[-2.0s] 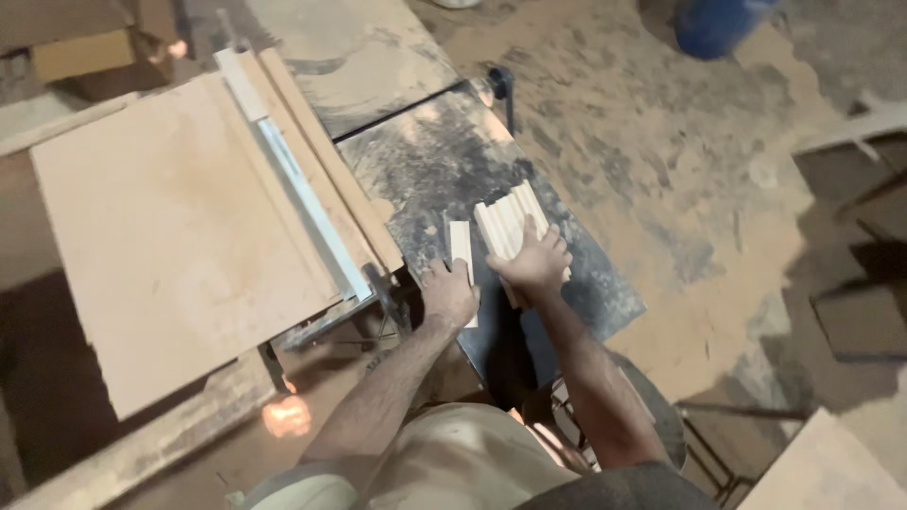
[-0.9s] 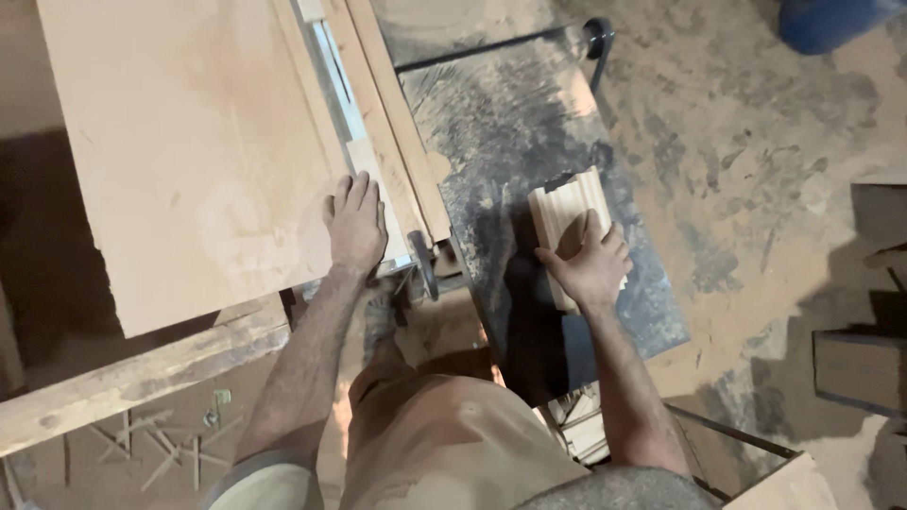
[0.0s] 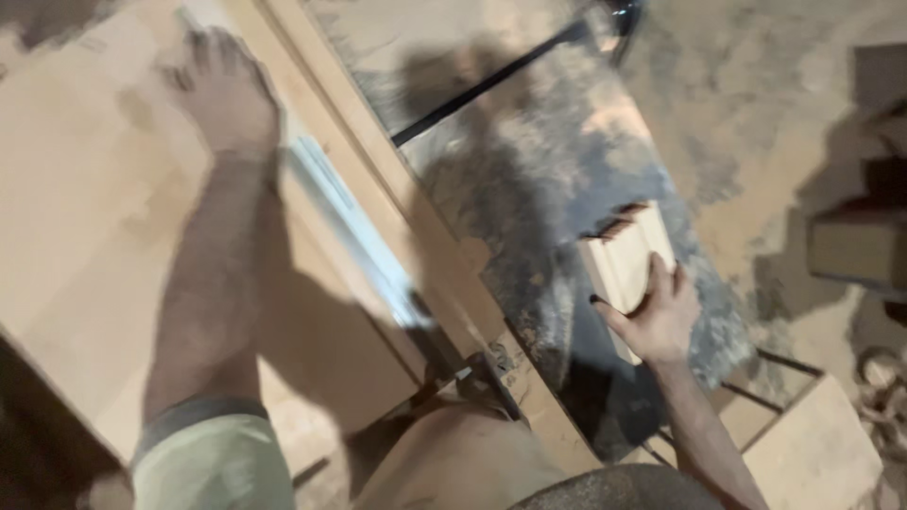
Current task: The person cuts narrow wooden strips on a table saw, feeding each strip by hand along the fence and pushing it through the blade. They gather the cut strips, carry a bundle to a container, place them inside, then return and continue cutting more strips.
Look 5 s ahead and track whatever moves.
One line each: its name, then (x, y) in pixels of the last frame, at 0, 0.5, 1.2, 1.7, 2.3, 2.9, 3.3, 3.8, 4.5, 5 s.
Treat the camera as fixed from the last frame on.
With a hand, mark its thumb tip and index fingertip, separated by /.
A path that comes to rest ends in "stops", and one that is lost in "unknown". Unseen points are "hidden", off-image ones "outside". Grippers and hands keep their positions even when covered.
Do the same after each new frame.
bundle of wooden strips: (632, 276) (622, 268) (604, 267) (607, 259) (611, 259) (621, 264) (616, 264) (599, 274) (597, 269) (608, 280)
narrow wooden strip: hidden hidden (599, 325) (461, 366) (416, 319) (333, 208) (297, 162) (242, 92) (242, 92) hidden
narrow wooden strip: hidden hidden hidden hidden hidden hidden hidden (584, 307) (399, 324) (418, 329)
left hand: (256, 56)/(232, 30) (534, 232)/(519, 230) (580, 271)/(572, 277) (434, 312)/(411, 294) (402, 284)/(384, 265) (336, 191)/(313, 166) unknown
right hand: (597, 307)/(658, 254) (589, 306)/(649, 237) (578, 301)/(627, 229) (576, 291)/(626, 228) (584, 288)/(629, 232) (598, 302)/(644, 248) (591, 302)/(645, 249) (572, 303)/(624, 251) (569, 289)/(613, 245) (582, 301)/(626, 257)

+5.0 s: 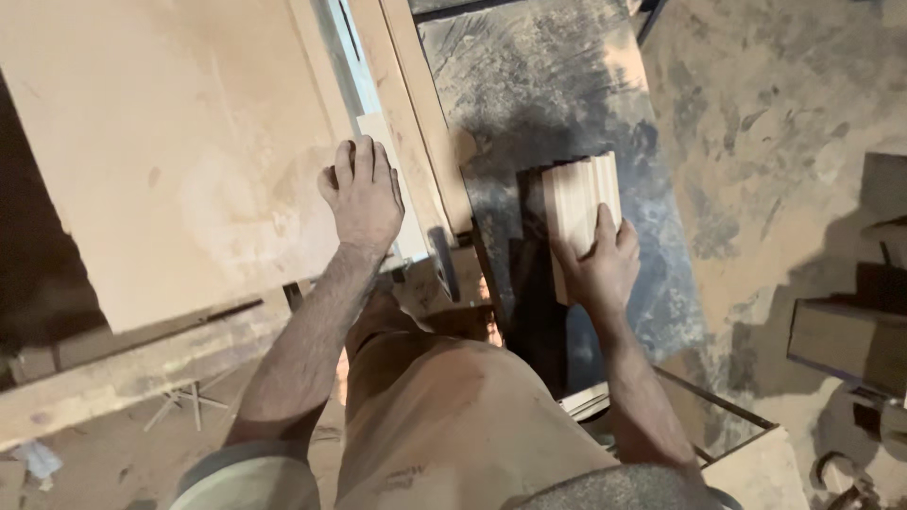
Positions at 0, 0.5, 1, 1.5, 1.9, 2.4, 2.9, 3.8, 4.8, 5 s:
bundle of wooden strips: (584, 227) (583, 232) (563, 217) (577, 202) (575, 202) (561, 203) (570, 202) (585, 227) (591, 219) (590, 220)
narrow wooden strip: (391, 188) (332, 23) outside outside outside outside outside hidden hidden hidden
narrow wooden strip: hidden hidden hidden (551, 221) (561, 240) (428, 195) (385, 191) outside outside outside
narrow wooden strip: hidden hidden hidden hidden hidden hidden (550, 212) (545, 221) (533, 213) (523, 224)
left hand: (391, 173)/(375, 145) (338, 28)/outside outside (557, 202)/(533, 202) (551, 188)/(532, 206) (389, 152)/(387, 149) (373, 176)/(371, 155) outside (536, 214)/(528, 160) (502, 199)/(477, 134)
right hand: (555, 243)/(606, 208) (556, 260)/(607, 223) (529, 242)/(588, 212) (538, 227)/(591, 190) (532, 227)/(593, 179) (541, 221)/(586, 182) (555, 222)/(596, 192) (561, 254)/(612, 223) (568, 250)/(619, 207) (563, 248)/(610, 208)

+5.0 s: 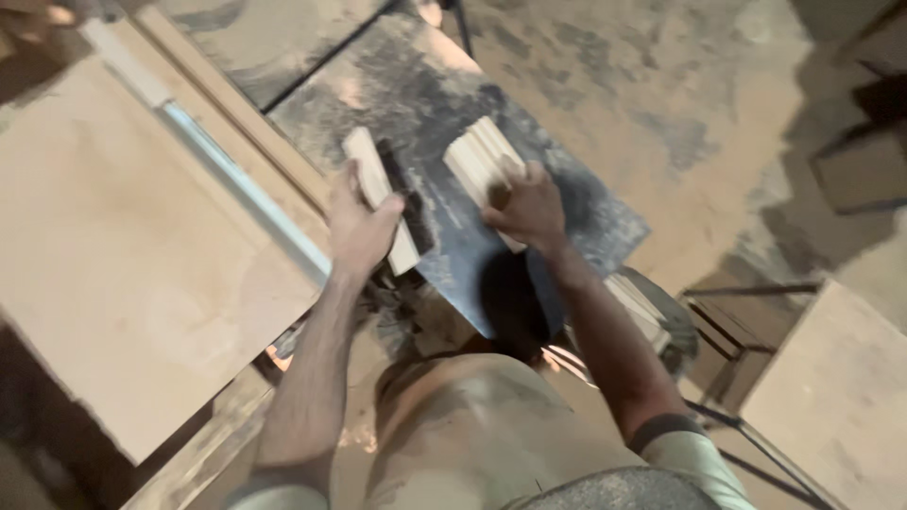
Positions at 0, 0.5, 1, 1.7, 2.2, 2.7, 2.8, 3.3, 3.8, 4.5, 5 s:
bundle of wooden strips: (492, 178) (502, 177) (514, 182) (490, 173) (481, 165) (482, 164) (482, 164) (492, 164) (502, 171) (478, 180) (471, 183)
narrow wooden strip: (381, 200) (301, 235) (219, 156) (118, 65) (118, 65) (118, 65) (118, 65) (118, 65) (118, 65) hidden hidden
narrow wooden strip: hidden hidden hidden hidden (454, 182) (236, 223) (245, 246) (283, 227) (205, 147) (131, 72) (131, 72)
left hand: (395, 197)/(348, 161) (312, 231)/(295, 220) (246, 170)/(230, 153) (257, 87)/(247, 75) (475, 164)/(468, 173) (261, 222)/(256, 210) (266, 243)/(258, 230) (305, 223)/(286, 206) (244, 167)/(228, 146) (368, 137)/(351, 131) (448, 184)/(440, 189)
right hand: (485, 212)/(502, 160) (494, 202)/(509, 152) (505, 214)/(525, 158) (477, 207)/(506, 156) (464, 195)/(495, 141) (462, 183)/(488, 137) (463, 184)/(488, 138) (479, 187)/(503, 143) (488, 196)/(518, 151) (461, 211)/(497, 170) (458, 209)/(480, 167)

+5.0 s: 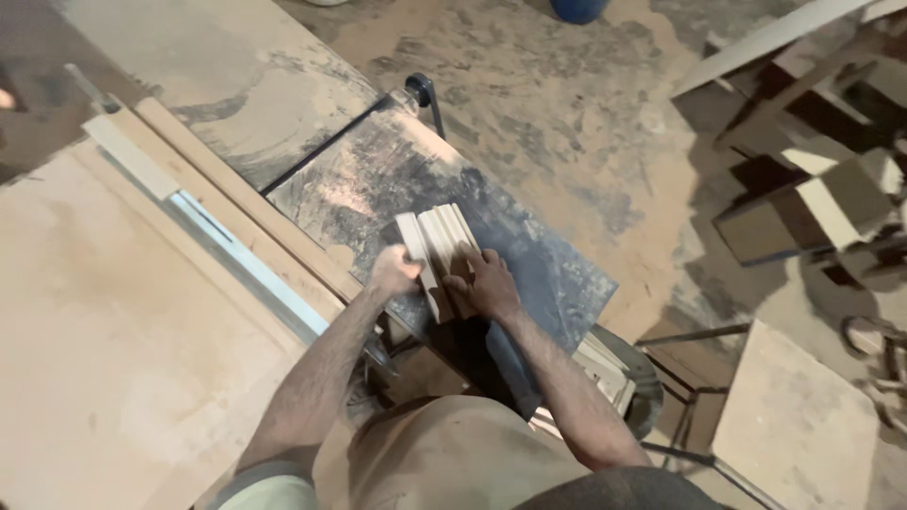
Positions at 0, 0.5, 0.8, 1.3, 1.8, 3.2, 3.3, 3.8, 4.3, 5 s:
bundle of wooden strips: (453, 255) (450, 251) (452, 254) (467, 262) (464, 270) (459, 268) (460, 268) (470, 273) (473, 275) (449, 248)
narrow wooden strip: (424, 266) (290, 305) (298, 312) (258, 273) (145, 183) (146, 169) (146, 169) hidden hidden hidden
narrow wooden strip: hidden hidden hidden hidden hidden (279, 317) (292, 314) (285, 298) (196, 218) (118, 145)
left hand: (430, 257)/(422, 261) (287, 309)/(282, 294) (290, 303)/(282, 285) (262, 277)/(243, 257) (153, 175)/(133, 161) (266, 300)/(237, 284) (285, 296)/(269, 284) (299, 307)/(278, 285) (218, 218)/(191, 210) (454, 245)/(416, 212)
right hand: (443, 279)/(460, 240) (440, 276)/(455, 231) (446, 276)/(461, 235) (466, 290)/(479, 245) (463, 298)/(482, 254) (459, 291)/(461, 253) (462, 288)/(465, 252) (477, 299)/(479, 258) (471, 303)/(486, 262) (441, 276)/(459, 238)

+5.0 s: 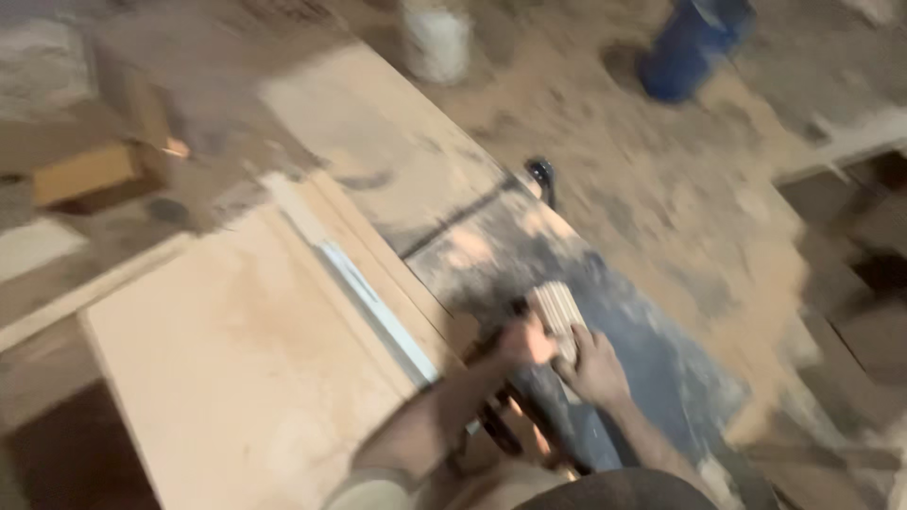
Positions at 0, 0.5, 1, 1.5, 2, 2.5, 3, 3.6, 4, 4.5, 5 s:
bundle of wooden strips: (563, 331) (553, 328) (554, 333) (562, 345) (569, 357) (550, 351) (552, 344) (575, 359) (579, 366) (589, 373) (571, 362)
narrow wooden strip: (543, 337) (517, 326) (446, 403) (436, 387) (356, 300) (298, 213) (302, 212) (302, 212) hidden hidden hidden
narrow wooden strip: hidden hidden hidden hidden hidden hidden (547, 350) (399, 375) (431, 384) (370, 315) (286, 213)
left hand: (571, 330)/(531, 291) (492, 309)/(486, 290) (417, 393)/(422, 370) (437, 406)/(409, 371) (373, 335)/(341, 295) (344, 234)/(331, 224) (550, 350)/(538, 337) (388, 362)/(360, 341) (429, 398)/(407, 365) (393, 351)/(356, 308) (316, 226)/(300, 215)
right hand: (554, 359)/(573, 322) (540, 345)/(556, 306) (541, 355)/(554, 312) (558, 369)/(569, 330) (570, 389)/(581, 347) (547, 383)/(562, 344) (547, 377)/(558, 336) (586, 386)/(581, 356) (588, 401)/(586, 363) (596, 407)/(596, 369) (576, 400)/(586, 361)

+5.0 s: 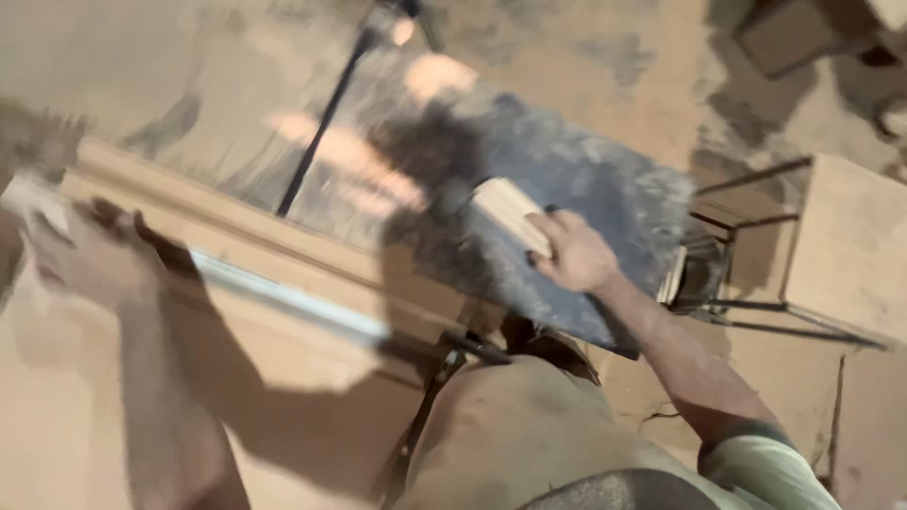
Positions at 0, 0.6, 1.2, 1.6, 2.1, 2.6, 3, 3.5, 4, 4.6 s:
bundle of wooden strips: (519, 222) (518, 204) (509, 210) (513, 209) (528, 220) (512, 246) (563, 172) (547, 167) (535, 176) (551, 183)
narrow wooden strip: hidden (522, 234) (422, 372) (391, 334) (296, 291) (112, 223) (132, 234) (132, 234) (132, 234) hidden
narrow wooden strip: hidden hidden hidden hidden hidden hidden (504, 240) (503, 214) (363, 326) (379, 308)
left hand: (135, 209)/(102, 204) (506, 222)/(492, 215) (373, 337)/(347, 330) (382, 312)/(346, 298) (337, 300)/(290, 277) (162, 229)/(129, 216) (348, 224)/(351, 210) (485, 227)/(480, 206) (341, 315)/(315, 310) (416, 332)/(359, 301)
right hand: (537, 258)/(534, 215) (527, 239)/(519, 191) (516, 236)/(508, 190) (526, 237)/(519, 192) (545, 254)/(544, 206) (537, 270)/(538, 239) (574, 206)/(586, 171) (561, 193)/(563, 166) (552, 192)/(549, 165) (567, 202)/(563, 171)

